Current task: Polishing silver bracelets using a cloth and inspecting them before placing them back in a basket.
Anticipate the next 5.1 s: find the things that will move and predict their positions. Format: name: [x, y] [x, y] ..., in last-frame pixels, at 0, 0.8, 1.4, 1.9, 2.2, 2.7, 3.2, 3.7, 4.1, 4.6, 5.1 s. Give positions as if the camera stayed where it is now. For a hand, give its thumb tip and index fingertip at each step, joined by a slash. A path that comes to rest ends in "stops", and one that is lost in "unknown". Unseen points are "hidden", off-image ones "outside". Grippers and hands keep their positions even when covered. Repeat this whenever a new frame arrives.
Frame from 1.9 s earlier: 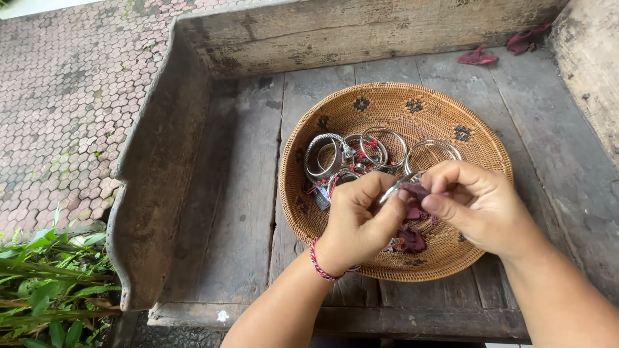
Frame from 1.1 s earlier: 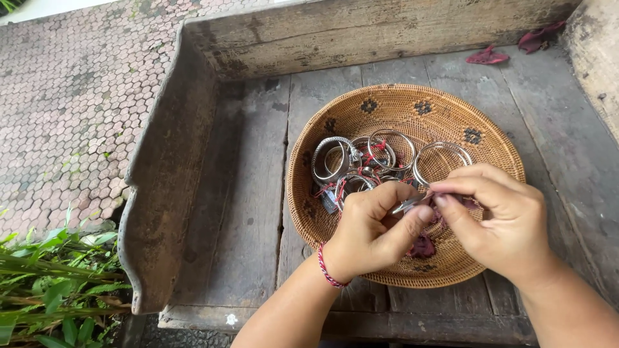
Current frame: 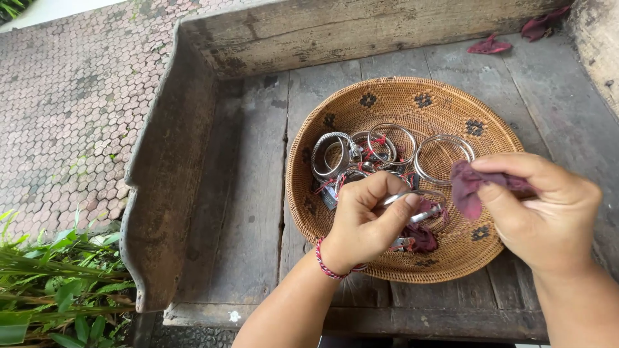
silver bangle with tag: [412, 207] [398, 203] [401, 208] [407, 214] [405, 213] [410, 214] [411, 208] [405, 207] [409, 208] [411, 208] [420, 216]
maroon polishing cloth: [472, 186] [425, 197] [421, 211] [428, 225] [426, 225] [427, 224] [424, 234] [429, 218] [429, 221] [430, 221] [429, 240]
left hand: [415, 198]/[404, 211] [408, 203]/[410, 209] [385, 203]/[363, 224] [394, 198]/[354, 223] [391, 198]/[352, 224] [398, 201]/[362, 225] [415, 209]/[378, 233] [389, 193]/[352, 221] [397, 197]/[359, 224] [401, 198]/[367, 223] [423, 213]/[387, 234]
right hand: [476, 176]/[480, 165] [437, 205]/[431, 183] [427, 215]/[410, 203] [433, 226]/[424, 224] [430, 225]/[420, 221] [433, 220]/[423, 219] [425, 228]/[418, 224] [437, 213]/[422, 209] [436, 219]/[423, 217] [439, 217]/[424, 217] [430, 232]/[420, 234]

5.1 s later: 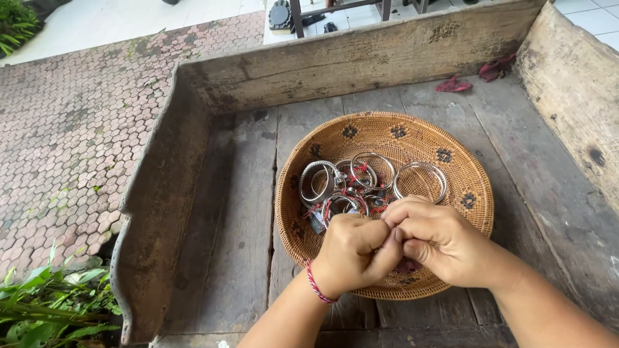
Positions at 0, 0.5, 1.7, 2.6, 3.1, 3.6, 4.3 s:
silver bangle with tag: [399, 235] [387, 227] [385, 230] [387, 233] [398, 235] [390, 233] [396, 235]
maroon polishing cloth: [407, 257] [406, 238] [406, 239] [402, 246] [407, 257] [408, 243] [407, 254]
left hand: [401, 233]/[370, 254] [375, 217]/[339, 241] [366, 212]/[334, 241] [381, 223]/[351, 248] [396, 234]/[363, 256] [377, 221]/[338, 245] [395, 230]/[361, 256]
right hand: [407, 249]/[400, 252] [413, 234]/[400, 234] [415, 232]/[401, 234] [410, 242]/[397, 242] [407, 251]/[401, 252] [415, 239]/[403, 240] [409, 250]/[404, 252]

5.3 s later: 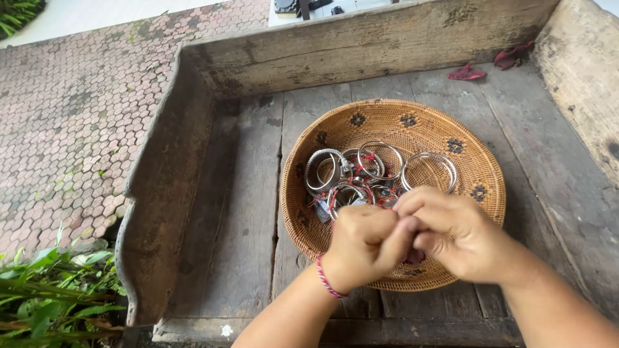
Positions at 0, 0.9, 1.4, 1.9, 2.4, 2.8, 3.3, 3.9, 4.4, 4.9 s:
silver bangle with tag: [411, 224] [405, 231] [404, 209] [404, 219] [386, 221] [392, 212] [410, 199] [402, 188] [401, 189] [397, 183]
maroon polishing cloth: [416, 249] [414, 250] [413, 227] [417, 229] [474, 184] [422, 213] [455, 191] [421, 214] [418, 200] [410, 217]
left hand: [412, 223]/[384, 249] [401, 217]/[374, 245] [385, 197]/[366, 223] [388, 212]/[360, 239] [362, 195]/[343, 228] [377, 193]/[353, 221] [402, 220]/[405, 221] [403, 217]/[386, 234] [392, 212]/[392, 221] [399, 219]/[395, 229]
right hand: [418, 241]/[391, 232] [422, 246]/[395, 236] [425, 217]/[421, 216] [432, 220]/[417, 225] [497, 171]/[476, 173] [426, 204]/[416, 209] [469, 181]/[445, 183] [431, 204]/[416, 204] [427, 199]/[420, 189] [419, 203]/[416, 206]

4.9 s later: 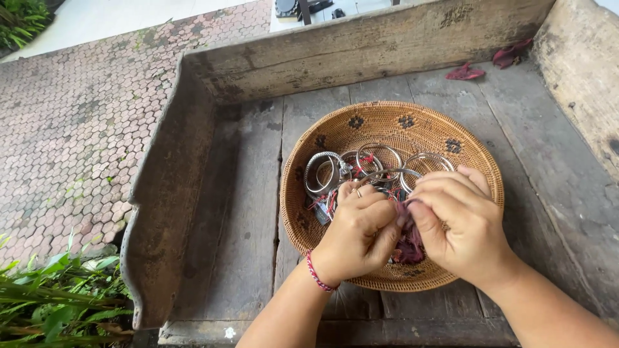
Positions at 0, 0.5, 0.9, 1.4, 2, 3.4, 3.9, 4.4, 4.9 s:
silver bangle with tag: [393, 184] [406, 191] [400, 189] [399, 205] [392, 177] [396, 185] [400, 191] [399, 196] [414, 196]
maroon polishing cloth: [406, 217] [439, 184] [420, 206] [425, 222] [413, 203] [406, 209] [421, 207] [436, 194] [447, 194]
left hand: [396, 219]/[392, 229] [403, 222]/[400, 228] [394, 212]/[391, 223] [403, 221]/[390, 235] [389, 203]/[405, 208] [395, 210]/[387, 229] [390, 212]/[384, 230] [372, 209]/[382, 193] [397, 213]/[396, 218]
right hand: [414, 203]/[413, 206] [450, 171]/[442, 174] [427, 204]/[416, 190] [413, 228]/[410, 222] [410, 204]/[423, 195] [405, 217]/[402, 197] [427, 200]/[415, 193] [446, 188]/[431, 193] [458, 187]/[441, 196]

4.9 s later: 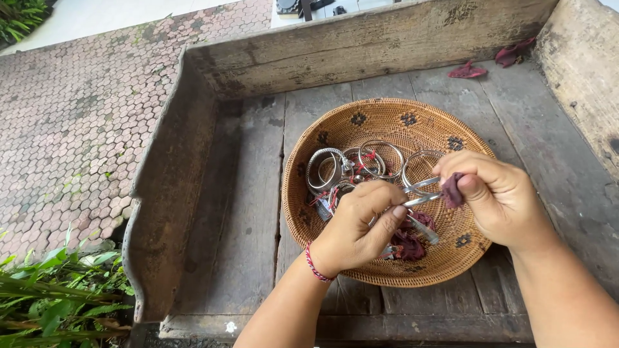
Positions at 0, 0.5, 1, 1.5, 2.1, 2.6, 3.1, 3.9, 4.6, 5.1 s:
silver bangle with tag: [419, 192] [406, 198] [411, 200] [402, 182] [403, 184] [405, 199] [407, 232] [396, 214] [397, 202] [394, 212]
maroon polishing cloth: [453, 190] [426, 201] [439, 199] [418, 199] [424, 201] [419, 205] [406, 217] [408, 211] [433, 196] [419, 203]
left hand: [402, 208]/[401, 214] [389, 211]/[395, 221] [391, 214]/[395, 224] [403, 207]/[403, 219] [403, 211]/[408, 212] [396, 209]/[397, 229] [402, 224]/[378, 245] [386, 212]/[367, 234] [356, 205]/[366, 212] [376, 193]/[349, 226]
right hand: [464, 183]/[445, 193] [429, 198]/[421, 195] [440, 191]/[428, 195] [420, 193]/[420, 189] [431, 198]/[423, 191] [418, 190]/[419, 205] [415, 218]/[402, 220] [410, 221]/[405, 213] [440, 201]/[425, 194] [427, 211]/[415, 210]

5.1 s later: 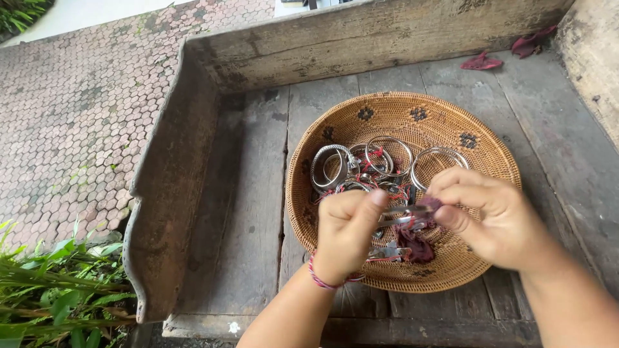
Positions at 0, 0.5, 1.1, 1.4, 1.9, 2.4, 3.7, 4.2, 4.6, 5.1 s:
silver bangle with tag: [402, 216] [397, 201] [464, 224] [439, 216] [449, 220] [451, 214] [458, 229] [459, 231] [455, 222] [460, 234]
maroon polishing cloth: [428, 207] [427, 194] [440, 182] [440, 179] [424, 197] [432, 179] [427, 189] [425, 189] [450, 188] [424, 203]
left hand: [383, 196]/[355, 230] [371, 186]/[353, 230] [409, 203]/[414, 178] [415, 211]/[426, 195] [421, 212]/[433, 206] [419, 215]/[434, 210] [415, 231]/[432, 234] [419, 226]/[430, 232] [413, 211]/[428, 200] [417, 211]/[430, 208]
right hand: [437, 215]/[424, 213] [431, 190]/[428, 189] [441, 189]/[446, 165] [449, 178]/[455, 160] [419, 204]/[433, 184] [431, 184]/[438, 183] [425, 198]/[436, 189] [428, 199]/[435, 186] [465, 195]/[473, 166] [417, 206]/[433, 201]

